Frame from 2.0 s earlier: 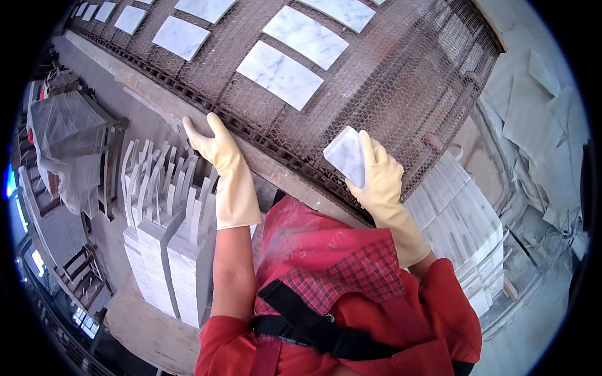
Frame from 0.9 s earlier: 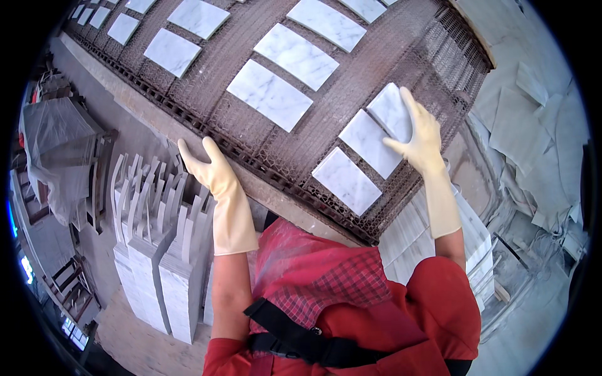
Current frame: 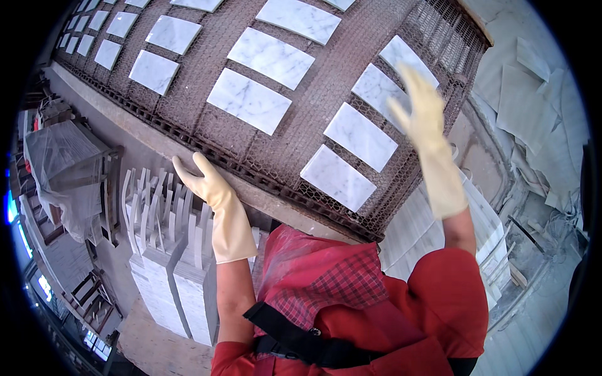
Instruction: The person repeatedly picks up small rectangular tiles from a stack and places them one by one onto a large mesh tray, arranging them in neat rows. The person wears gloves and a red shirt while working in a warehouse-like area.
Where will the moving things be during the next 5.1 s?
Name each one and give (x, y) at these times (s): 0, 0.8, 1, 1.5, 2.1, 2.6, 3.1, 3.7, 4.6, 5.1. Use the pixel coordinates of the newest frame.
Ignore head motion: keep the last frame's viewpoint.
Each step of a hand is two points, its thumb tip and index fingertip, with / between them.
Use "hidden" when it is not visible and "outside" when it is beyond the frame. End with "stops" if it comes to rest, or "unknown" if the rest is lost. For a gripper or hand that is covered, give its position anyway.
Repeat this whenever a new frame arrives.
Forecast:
white marble tile: hidden (353, 160) (401, 67) (419, 31) outside stops
right hand: (385, 104)/(394, 69) (355, 193)/(347, 139) (404, 102)/(410, 53) (423, 54)/(423, 24) (399, 73)/(400, 44) (310, 179)/(293, 151) (255, 248)/(239, 239) (270, 246)/(259, 237) (272, 241)/(264, 229) (274, 242)/(267, 230)

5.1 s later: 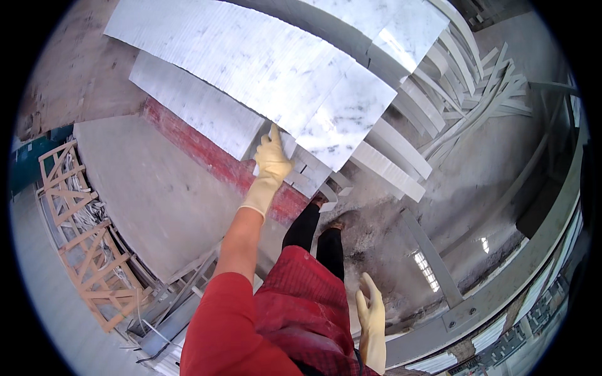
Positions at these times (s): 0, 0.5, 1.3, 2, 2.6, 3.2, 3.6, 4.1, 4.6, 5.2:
white marble tile: hidden hidden hidden hidden hidden hidden outside (477, 362) (472, 364) (472, 364)
white marble tile: hidden hidden hidden hidden hidden hidden hidden hidden (448, 371) (433, 371)
white marble tile: (277, 149) (332, 262) (469, 368) outside outside outside outside stops
left hand: (293, 163)/(273, 129) (334, 264)/(324, 221) (471, 370)/(494, 327) outside/(412, 367) (515, 305)/(530, 280) (509, 294)/(522, 266) (507, 290)/(521, 263) (507, 293)/(521, 267) (509, 296)/(521, 268) (508, 288)/(522, 260)
right hand: (357, 292)/(367, 274) (350, 290)/(372, 264) outside/(480, 352) outside/(418, 372) outside outside/(418, 375) outside (465, 354)/(477, 355) (438, 370)/(450, 373) (422, 372)/(435, 375)

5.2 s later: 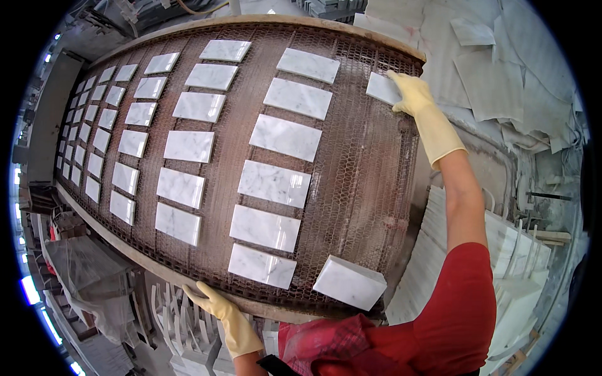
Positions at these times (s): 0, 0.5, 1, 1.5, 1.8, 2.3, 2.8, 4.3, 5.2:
white marble tile: hidden hidden (337, 273) (375, 130) (372, 113) (378, 122) stops
white marble tile: hidden hidden hidden hidden hidden hidden hidden (352, 192) (362, 202)
left hand: (198, 282)/(184, 285) (200, 278)/(185, 283) (203, 275)/(187, 280) (204, 278)/(188, 280) (205, 279)/(190, 283) (207, 281)/(191, 284) (209, 278)/(193, 282) (215, 278)/(199, 280) (220, 281)/(203, 282)
right hand: (399, 107)/(390, 71) (356, 263)/(360, 219) (347, 291)/(336, 252) (387, 154)/(376, 110) (384, 137)/(370, 94) (377, 170)/(366, 130) (374, 172)/(366, 136) (362, 208)/(346, 169) (353, 256)/(345, 225)

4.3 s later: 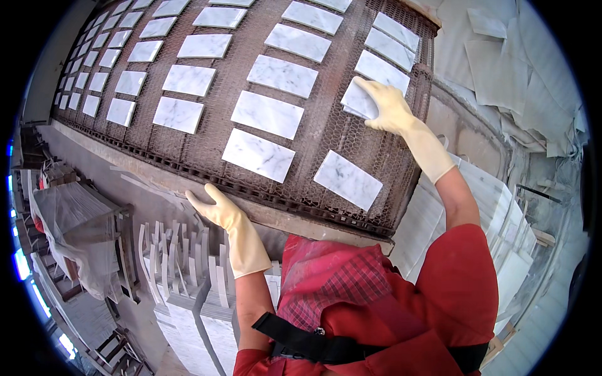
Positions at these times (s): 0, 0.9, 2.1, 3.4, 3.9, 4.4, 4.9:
white marble tile: (361, 100) (370, 108) stops
left hand: (206, 184)/(187, 192) (211, 185)/(192, 193) (213, 185)/(193, 192) (216, 183)/(195, 190) (218, 183)/(196, 190) (219, 187)/(198, 194) (220, 191)/(199, 198)
right hand: (368, 120)/(357, 78) (358, 165)/(353, 126) (351, 201)/(336, 161) (396, 204)/(408, 166) (393, 207)/(407, 166) (391, 207)/(404, 168) (408, 120)/(419, 96)

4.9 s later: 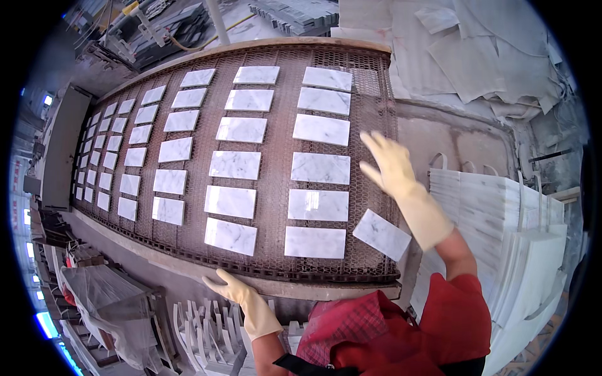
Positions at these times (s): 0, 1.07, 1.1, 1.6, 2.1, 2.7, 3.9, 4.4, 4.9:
white marble tile: (327, 79) (322, 75) (324, 75) (323, 91) (323, 91) (323, 91) (323, 91) (323, 91) hidden
white marble tile: (382, 235) (382, 235) (382, 235) (382, 235) (366, 220) (377, 229) (383, 232) (383, 232) hidden
white marble tile: hidden hidden hidden hidden hidden hidden (386, 205) (375, 214) hidden
left hand: (217, 270)/(203, 277) (220, 277)/(205, 284) (221, 276)/(205, 284) (222, 271)/(207, 278) (285, 337)/(276, 341) (304, 335)/(300, 336) (305, 326)/(302, 325) (313, 320)/(308, 320) (310, 322)/(311, 322)
right hand: (364, 163)/(365, 135) (334, 83)/(329, 72) (336, 84)/(332, 73) (379, 216)/(379, 189) (374, 242)/(374, 200) (390, 246)/(376, 214) (396, 219)/(384, 188) (376, 212)/(360, 191) (283, 291)/(258, 287)

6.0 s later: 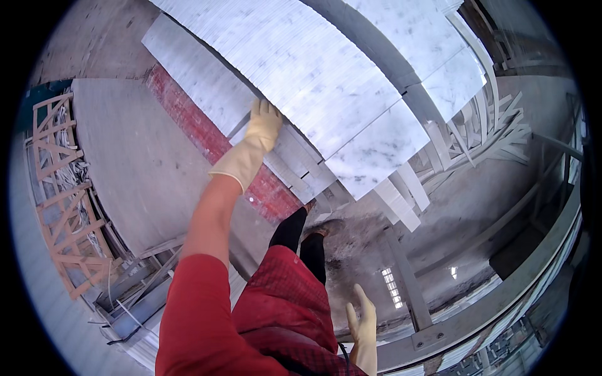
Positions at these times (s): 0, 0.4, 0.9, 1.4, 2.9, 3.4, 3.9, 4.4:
stack of white marble tiles: hidden (265, 131) (266, 142) (332, 292) outside outside outside (419, 372)
left hand: (274, 122)/(278, 107) (276, 146)/(271, 115) (283, 161)/(262, 126) (333, 298)/(335, 262) outside (410, 375)/(418, 368) outside (433, 372)/(429, 363)
right hand: (348, 304)/(357, 286) (344, 299)/(353, 281) (339, 303)/(350, 285) (333, 315)/(352, 289) outside outside outside outside

